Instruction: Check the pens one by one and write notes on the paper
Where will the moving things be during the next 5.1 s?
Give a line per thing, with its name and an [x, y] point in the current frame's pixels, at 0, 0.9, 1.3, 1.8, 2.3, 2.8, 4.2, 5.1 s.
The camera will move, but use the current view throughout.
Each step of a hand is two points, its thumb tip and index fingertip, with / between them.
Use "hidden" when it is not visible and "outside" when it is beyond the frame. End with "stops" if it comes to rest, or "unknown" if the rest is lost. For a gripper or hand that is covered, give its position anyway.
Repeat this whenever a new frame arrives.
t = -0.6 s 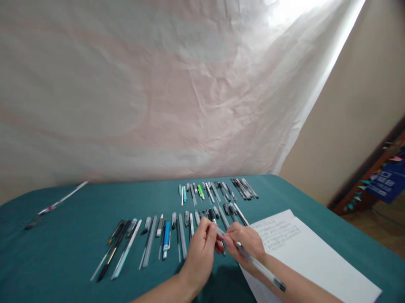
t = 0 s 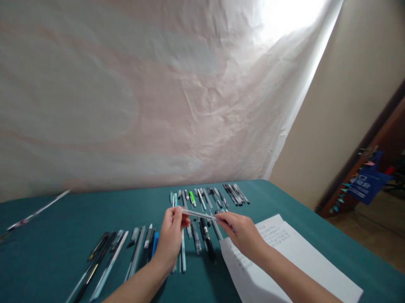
clear pen with black end: [201, 215] [243, 194] stops
white pen with light blue end: [229, 222] [229, 222] [229, 222] [229, 222] [229, 222] [234, 220] [201, 229] [201, 234]
left hand: [182, 209]/[186, 212] [207, 246]/[214, 241] [208, 247]/[215, 242] [210, 249]/[217, 244] [211, 249]/[217, 245] [212, 250]/[218, 246] [207, 224]/[213, 226] [177, 200]/[182, 200]
right hand: [220, 224]/[216, 222] [250, 199]/[252, 201] [249, 199]/[250, 199] [239, 219]/[243, 224] [251, 236]/[253, 242] [242, 231]/[239, 224] [214, 247]/[216, 248] [221, 247]/[222, 251]

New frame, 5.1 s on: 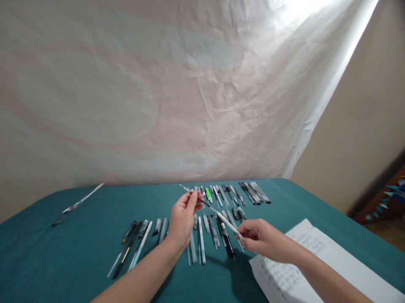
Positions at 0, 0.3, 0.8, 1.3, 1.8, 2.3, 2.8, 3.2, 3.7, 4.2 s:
white pen with light blue end: [230, 226] [230, 226] [226, 224] [224, 233] [226, 238] [228, 238] [234, 236] stops
left hand: [198, 194]/[201, 194] [198, 195]/[202, 193] [224, 215]/[225, 208] [225, 225]/[231, 227] [229, 231]/[234, 231] [230, 232]/[236, 231] [236, 240]/[244, 236] [239, 241]/[244, 250] [238, 242]/[244, 252] [238, 242]/[241, 254]
right hand: [241, 242]/[242, 246] [243, 241]/[242, 245] [234, 242]/[233, 245] [246, 214]/[245, 218] [246, 215]/[246, 218] [252, 220]/[252, 221] [249, 215]/[244, 213] [249, 223]/[246, 223] [244, 222]/[253, 235] [246, 226]/[249, 230]

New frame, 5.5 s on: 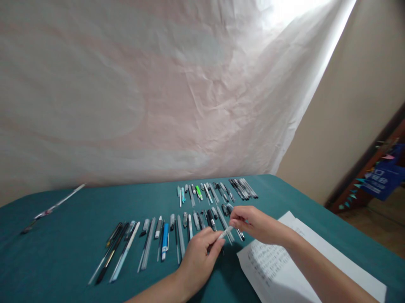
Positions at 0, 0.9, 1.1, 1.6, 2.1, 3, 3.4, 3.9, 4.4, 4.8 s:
white pen with light blue end: [223, 235] [280, 219] [282, 229] [270, 222] [295, 209] [313, 233] stops
sheet of paper with handwritten notes: [291, 264] [291, 264] [304, 283] [291, 274] [289, 268] [287, 264] stops
left hand: [224, 238]/[226, 251] [238, 270]/[245, 252] [247, 298]/[260, 285] outside/[266, 283] outside/[260, 275] outside/[260, 274] stops
right hand: [232, 221]/[236, 227] [280, 218]/[266, 211] [281, 228]/[270, 222] [268, 218]/[263, 215] [285, 208]/[273, 203] [291, 233]/[293, 239] stops

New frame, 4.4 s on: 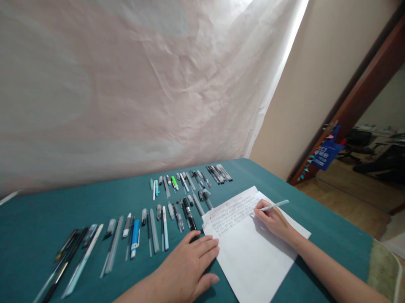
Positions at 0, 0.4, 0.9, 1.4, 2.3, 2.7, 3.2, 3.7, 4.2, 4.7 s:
white pen with light blue end: [271, 207] [272, 206] [264, 204] [210, 196] [184, 226] [191, 234] [197, 233] [196, 242] [195, 237] [168, 206]
right hand: [257, 210]/[260, 216] [257, 210]/[259, 215] [249, 204]/[247, 209] [209, 195]/[207, 191] [184, 217]/[181, 216] [187, 223]/[176, 214] [190, 223]/[188, 224] [184, 228]/[186, 236] [185, 226]/[184, 233] [192, 203]/[192, 205]

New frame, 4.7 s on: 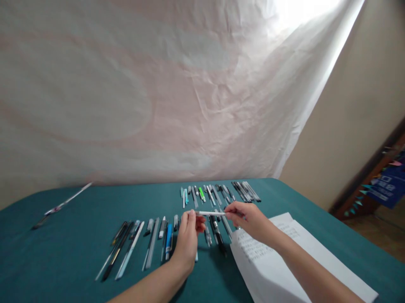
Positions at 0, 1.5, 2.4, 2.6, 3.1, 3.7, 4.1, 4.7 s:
white pen with light blue end: [211, 214] [256, 192] stops
clear pen with black grip: [236, 219] [236, 219] [236, 221] [238, 220] [236, 209] [223, 230] [222, 226] [222, 224]
thin ink refill with clear end: hidden hidden hidden hidden hidden [210, 213] [189, 202] [193, 204]
left hand: [195, 211]/[200, 218] [213, 227]/[216, 226] [215, 227]/[218, 227] [215, 228]/[218, 228] [216, 227]/[218, 224] [212, 214]/[214, 216] [186, 199]/[189, 200] [190, 199]/[194, 202]
right hand: [228, 216]/[226, 217] [259, 193]/[260, 195] [238, 227]/[239, 219] [243, 228]/[240, 219] [241, 219]/[238, 213] [226, 231]/[226, 233] [233, 238]/[232, 243] [232, 235]/[230, 238]

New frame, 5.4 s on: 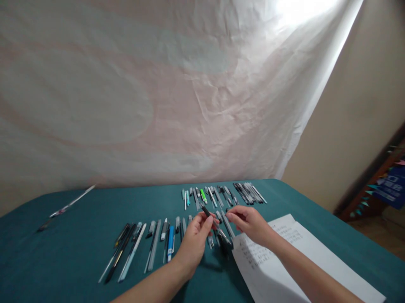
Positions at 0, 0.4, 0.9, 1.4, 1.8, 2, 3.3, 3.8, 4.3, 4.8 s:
clear pen with black grip: [216, 226] [220, 243] [218, 244] [218, 246] [219, 245] [219, 244] [220, 240] stops
left hand: [213, 218]/[217, 218] [219, 226]/[223, 228] [220, 228]/[224, 229] [223, 235]/[228, 233] [225, 237]/[229, 238] [225, 236]/[229, 235] stops
right hand: [228, 216]/[228, 223] [234, 212]/[234, 216] [236, 221]/[236, 222] [232, 207]/[228, 207] [229, 210]/[225, 210] [227, 215]/[222, 214] [225, 216]/[221, 219] [226, 214]/[220, 216] [227, 216]/[219, 216] [226, 218]/[222, 219]

